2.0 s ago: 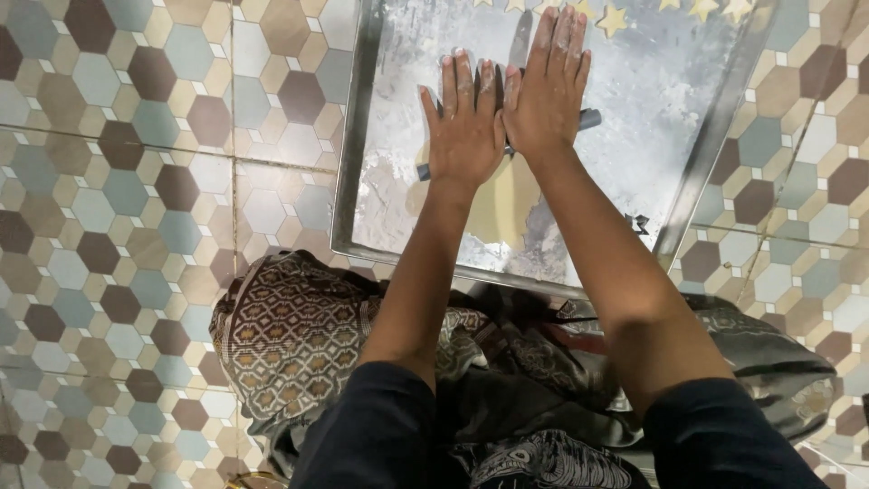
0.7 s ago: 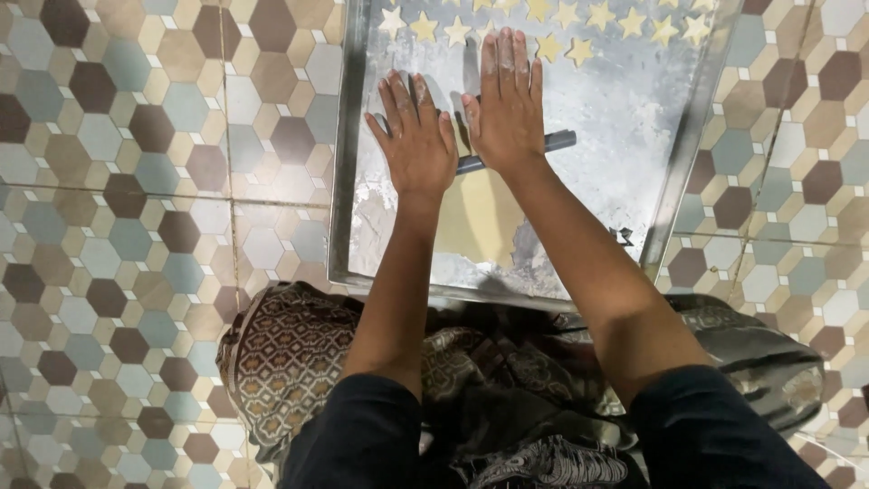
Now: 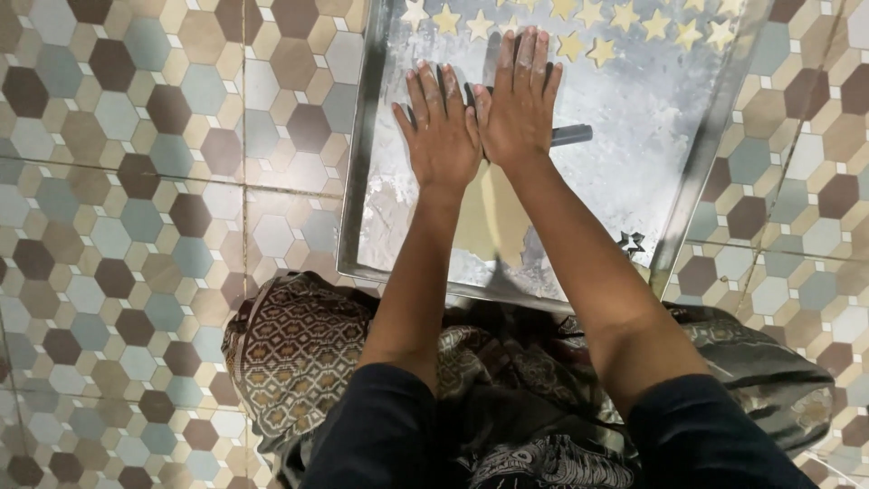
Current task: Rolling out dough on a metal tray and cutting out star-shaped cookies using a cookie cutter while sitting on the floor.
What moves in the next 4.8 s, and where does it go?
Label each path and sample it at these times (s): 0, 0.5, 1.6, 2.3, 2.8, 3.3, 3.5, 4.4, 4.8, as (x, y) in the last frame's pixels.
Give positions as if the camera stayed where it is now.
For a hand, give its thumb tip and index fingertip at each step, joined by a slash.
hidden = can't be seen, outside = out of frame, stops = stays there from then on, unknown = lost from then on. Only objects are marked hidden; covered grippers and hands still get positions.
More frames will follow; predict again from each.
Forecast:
grey pipe rolling pin: (500, 144) (501, 141) (506, 109) (504, 144) (504, 202) (498, 212) (502, 212) (496, 229) (493, 244)
flat sheet of yellow dough: (486, 198) (484, 199) (484, 180) (485, 186) (492, 175) (491, 176) (487, 171) (481, 167) (478, 175)
left hand: (470, 110)/(445, 69) (467, 84)/(438, 44) (455, 25)/outside (447, 98)/(427, 56) (471, 187)/(448, 148) (499, 185)/(510, 140) (500, 186)/(513, 137) (506, 196)/(512, 151) (505, 221)/(506, 176)
right hand: (479, 86)/(514, 35) (481, 61)/(521, 12) (501, 29)/outside (496, 104)/(544, 59) (514, 209)/(532, 162) (527, 158)/(563, 111) (533, 157)/(564, 109) (528, 193)/(562, 149) (531, 187)/(573, 148)

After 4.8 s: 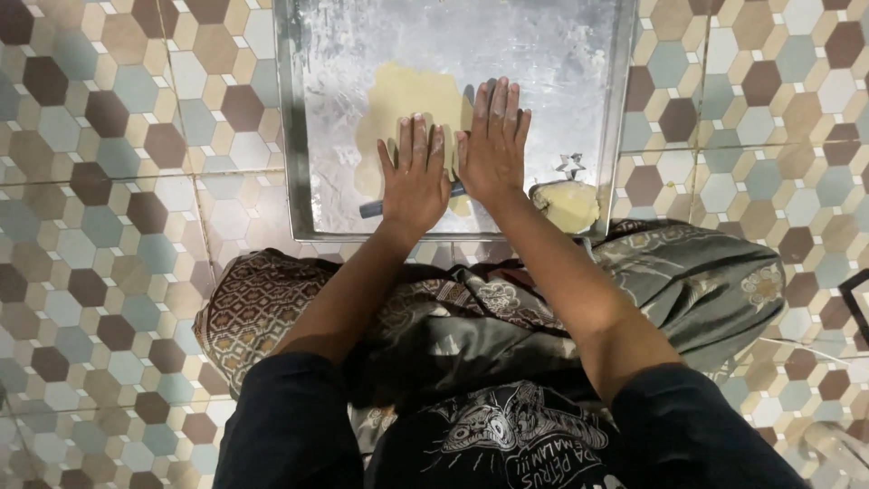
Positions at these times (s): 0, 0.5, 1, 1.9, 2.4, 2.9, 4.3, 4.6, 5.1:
grey pipe rolling pin: (439, 194) (446, 197) (446, 202) (467, 200) (458, 208) (459, 217) (162, 116) (171, 111) (176, 104)
flat sheet of yellow dough: (414, 136) (417, 125) (417, 130) (429, 125) (433, 126) (438, 121) (444, 115) (435, 123) (549, 84)
left hand: (446, 172)/(437, 128) (457, 170)/(461, 131) (456, 174)/(462, 133) (434, 219)/(435, 201) (427, 203)/(437, 197) (430, 209)/(443, 204) (232, 155)/(231, 150) (238, 151)/(237, 145) (244, 147)/(244, 151)
right hand: (459, 132)/(486, 87) (468, 154)/(480, 109) (463, 166)/(471, 117) (492, 142)/(514, 112) (483, 119)/(498, 109) (482, 114)/(494, 104) (487, 141)/(497, 139) (468, 124)/(480, 121) (570, 46)/(580, 37)

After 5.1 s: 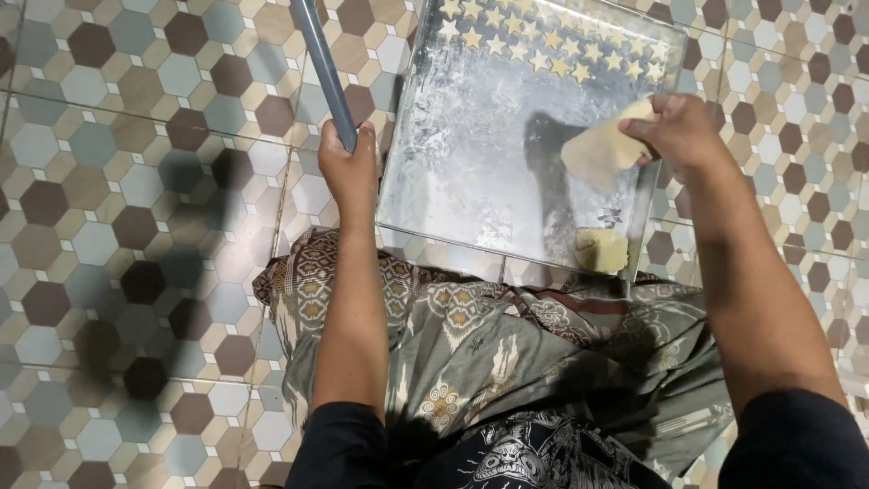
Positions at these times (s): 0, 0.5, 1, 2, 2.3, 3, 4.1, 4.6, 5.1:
flat sheet of yellow dough: (607, 147) (498, 139) stops
left hand: (365, 128)/(361, 132) (353, 126)/(352, 129) (356, 119)/(353, 126) (350, 118)/(348, 121) (355, 118)/(352, 122) stops
right hand: (624, 125)/(629, 123) (465, 217)/(457, 206) (498, 165)/(509, 127) (462, 151)/(457, 150) (511, 121)/(504, 108) (443, 180)/(448, 134) (432, 217)/(412, 213) (453, 180)/(447, 178) (522, 144)/(522, 125)

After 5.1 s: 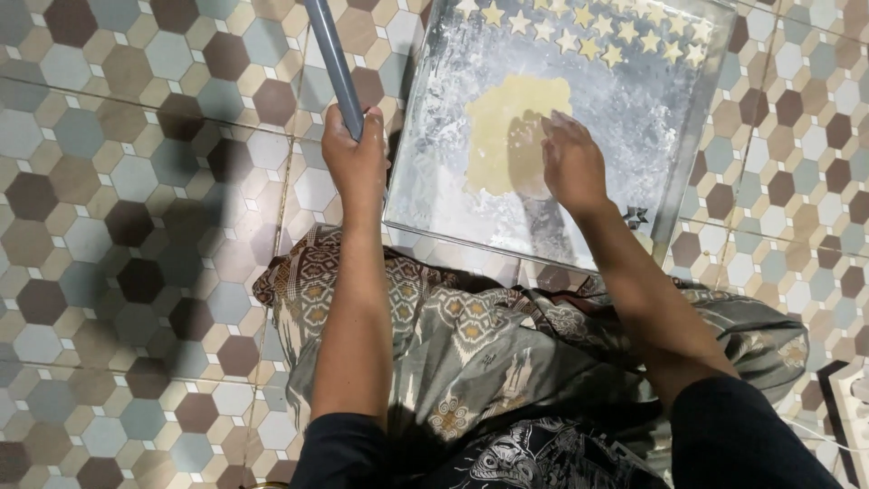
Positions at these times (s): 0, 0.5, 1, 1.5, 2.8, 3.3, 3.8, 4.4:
flat sheet of yellow dough: (519, 134) (519, 134) (519, 134) (519, 134) (525, 141) (568, 149) (549, 150) (516, 149)
right hand: (545, 144)/(545, 123) (502, 121)/(539, 88) (502, 198)/(511, 149) (562, 196)/(587, 183) (565, 166)/(571, 168) (622, 141)/(629, 140) (507, 190)/(514, 187) (499, 184)/(515, 145)

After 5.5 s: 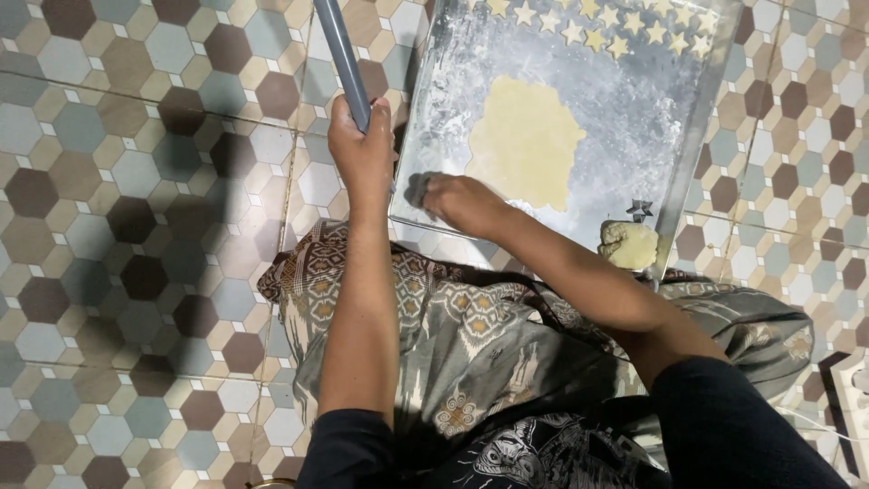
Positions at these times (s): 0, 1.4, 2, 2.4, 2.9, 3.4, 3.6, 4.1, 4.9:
right hand: (435, 210)/(438, 216) (490, 152)/(517, 110) (489, 122)/(519, 85) (486, 189)/(495, 139) (487, 124)/(520, 86) (474, 122)/(504, 79) (463, 138)/(491, 95) (456, 146)/(470, 103) (447, 148)/(472, 101)

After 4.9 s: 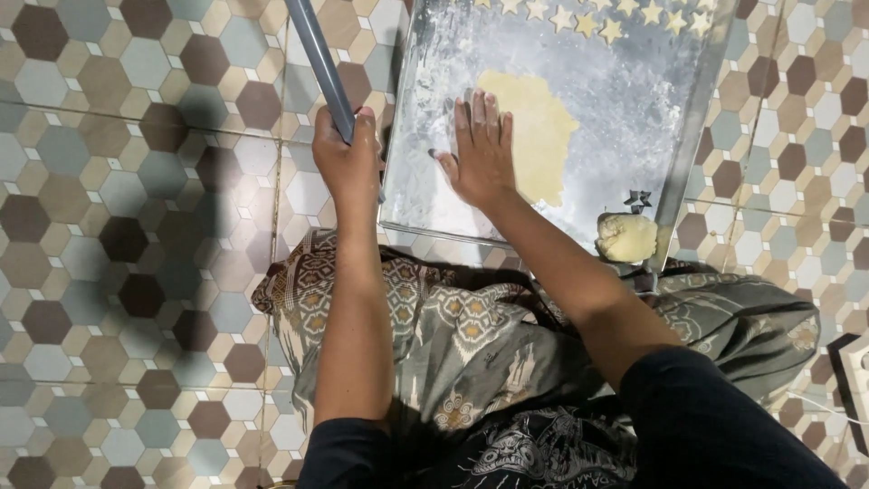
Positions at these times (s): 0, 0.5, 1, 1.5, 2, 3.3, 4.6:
left hand: (363, 110)/(359, 113) (363, 114)/(360, 111) (361, 116)/(359, 114) (355, 117)/(353, 116) (358, 115)/(353, 115) (367, 113)/(364, 114) (381, 118)/(373, 117)
right hand: (437, 152)/(460, 102) (580, 173)/(593, 164) (457, 222)/(452, 212) (492, 195)/(490, 188) (560, 167)/(558, 155) (573, 184)/(580, 178) (538, 172)/(545, 177)

